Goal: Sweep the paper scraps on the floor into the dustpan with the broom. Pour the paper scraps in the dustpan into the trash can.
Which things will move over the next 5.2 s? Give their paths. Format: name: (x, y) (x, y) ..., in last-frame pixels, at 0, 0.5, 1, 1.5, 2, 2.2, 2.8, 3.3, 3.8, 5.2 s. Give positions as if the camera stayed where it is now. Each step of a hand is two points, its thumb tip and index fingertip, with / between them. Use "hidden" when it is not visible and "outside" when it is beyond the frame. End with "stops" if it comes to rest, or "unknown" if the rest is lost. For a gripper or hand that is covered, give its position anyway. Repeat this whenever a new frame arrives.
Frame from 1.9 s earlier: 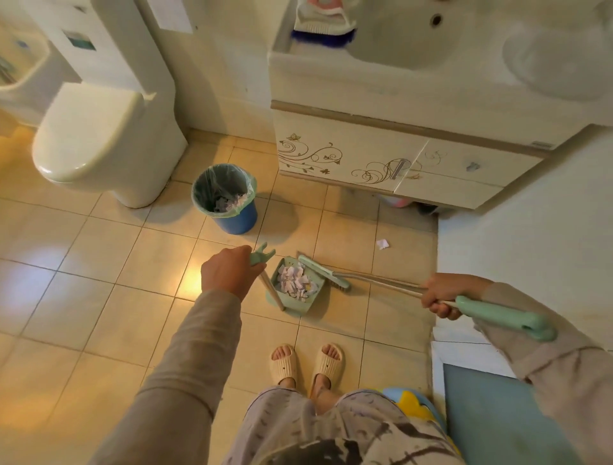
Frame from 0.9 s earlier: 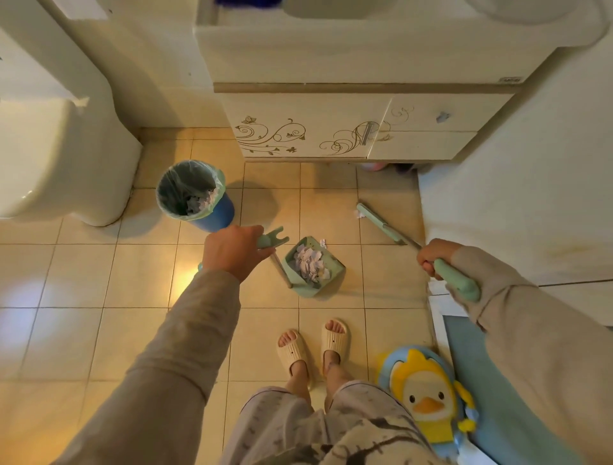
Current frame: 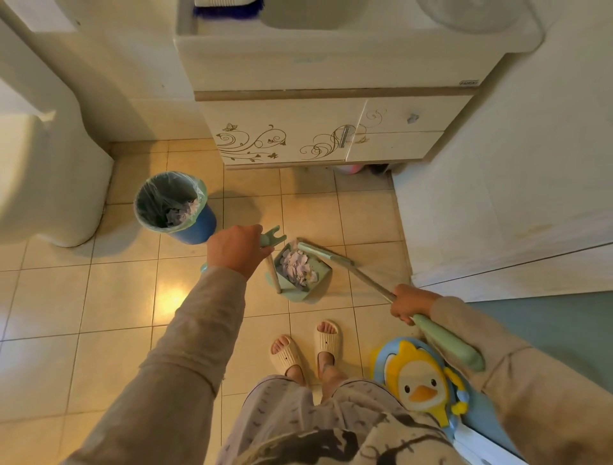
green broom with metal handle: (380, 289) (401, 313) (387, 270) (353, 254) (299, 292) (292, 296) (289, 299) (299, 307) (307, 301) (304, 299)
green long-handled dustpan: (298, 272) (290, 279) (283, 281) (255, 304) (204, 355) (165, 355) (62, 265) (121, 255) (141, 241) (125, 248)
pile of paper scraps: (298, 268) (298, 268) (282, 263) (246, 278) (200, 305) (167, 295) (98, 198) (151, 206) (166, 205) (172, 215)
left hand: (272, 242)/(255, 236) (264, 251)/(244, 251) (215, 336)/(205, 342) (252, 400)/(245, 415) (181, 441)/outside (150, 455)/outside (104, 381)/(71, 420) (136, 354)/(119, 353) (180, 362)/(176, 343) (129, 366)/(129, 339)
right hand: (396, 312)/(394, 306) (421, 338)/(418, 335) (411, 289)/(406, 288) (374, 267)/(368, 266) (312, 309)/(309, 312) (303, 307)/(305, 311) (297, 304)/(299, 311) (309, 313)/(309, 320) (317, 307)/(320, 314) (317, 305)/(320, 309)

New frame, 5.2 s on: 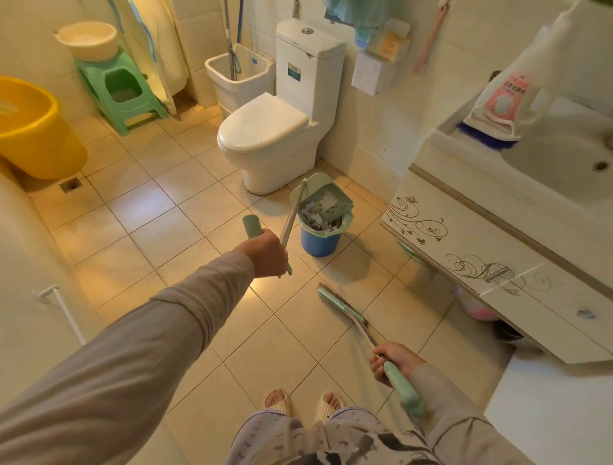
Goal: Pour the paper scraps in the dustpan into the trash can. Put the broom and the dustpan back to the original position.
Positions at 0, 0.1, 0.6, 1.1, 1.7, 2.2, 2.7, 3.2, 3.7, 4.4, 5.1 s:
green broom with metal handle: (370, 339) (369, 338) (365, 338) (366, 340) (354, 333) (325, 320) (339, 303) (298, 240) (241, 193) (184, 154) (135, 80)
green long-handled dustpan: (322, 201) (320, 196) (318, 201) (318, 201) (255, 223) (219, 306) (223, 297) (214, 269) (144, 220) (79, 152) (59, 90)
left hand: (262, 257)/(274, 246) (260, 248)/(272, 236) (251, 268)/(268, 260) (234, 260)/(236, 252) (197, 280)/(189, 304) (182, 328)/(171, 346) (191, 308)/(183, 316) (157, 293)/(151, 306) (99, 246)/(93, 259) (29, 164)/(24, 173) (19, 95)/(14, 99)
right hand: (373, 355)/(376, 357) (372, 355)/(375, 355) (368, 354)/(370, 355) (370, 355)/(372, 357) (357, 344)/(358, 348) (324, 321)/(322, 328) (333, 304)/(333, 310) (303, 245)/(302, 239) (245, 197)/(242, 194) (189, 159)/(185, 153) (139, 85)/(135, 79)

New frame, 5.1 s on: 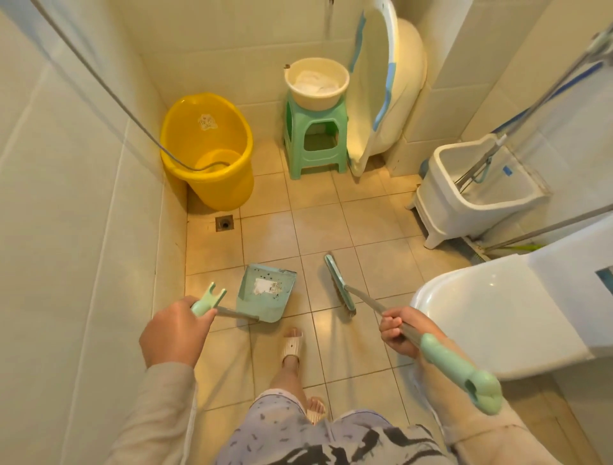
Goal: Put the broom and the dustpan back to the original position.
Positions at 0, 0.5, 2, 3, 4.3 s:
green broom with metal handle: (381, 310) (390, 244) (504, 160) (599, 150) outside
green long-handled dustpan: (265, 292) (312, 187) (480, 142) (531, 151) (573, 157)
left hand: (210, 306)/(202, 306) (280, 169)/(273, 165) (504, 131)/(504, 132) (600, 139)/(597, 146) outside
right hand: (382, 319)/(383, 315) (388, 253)/(393, 247) (504, 161)/(513, 156) (602, 153)/(608, 138) outside

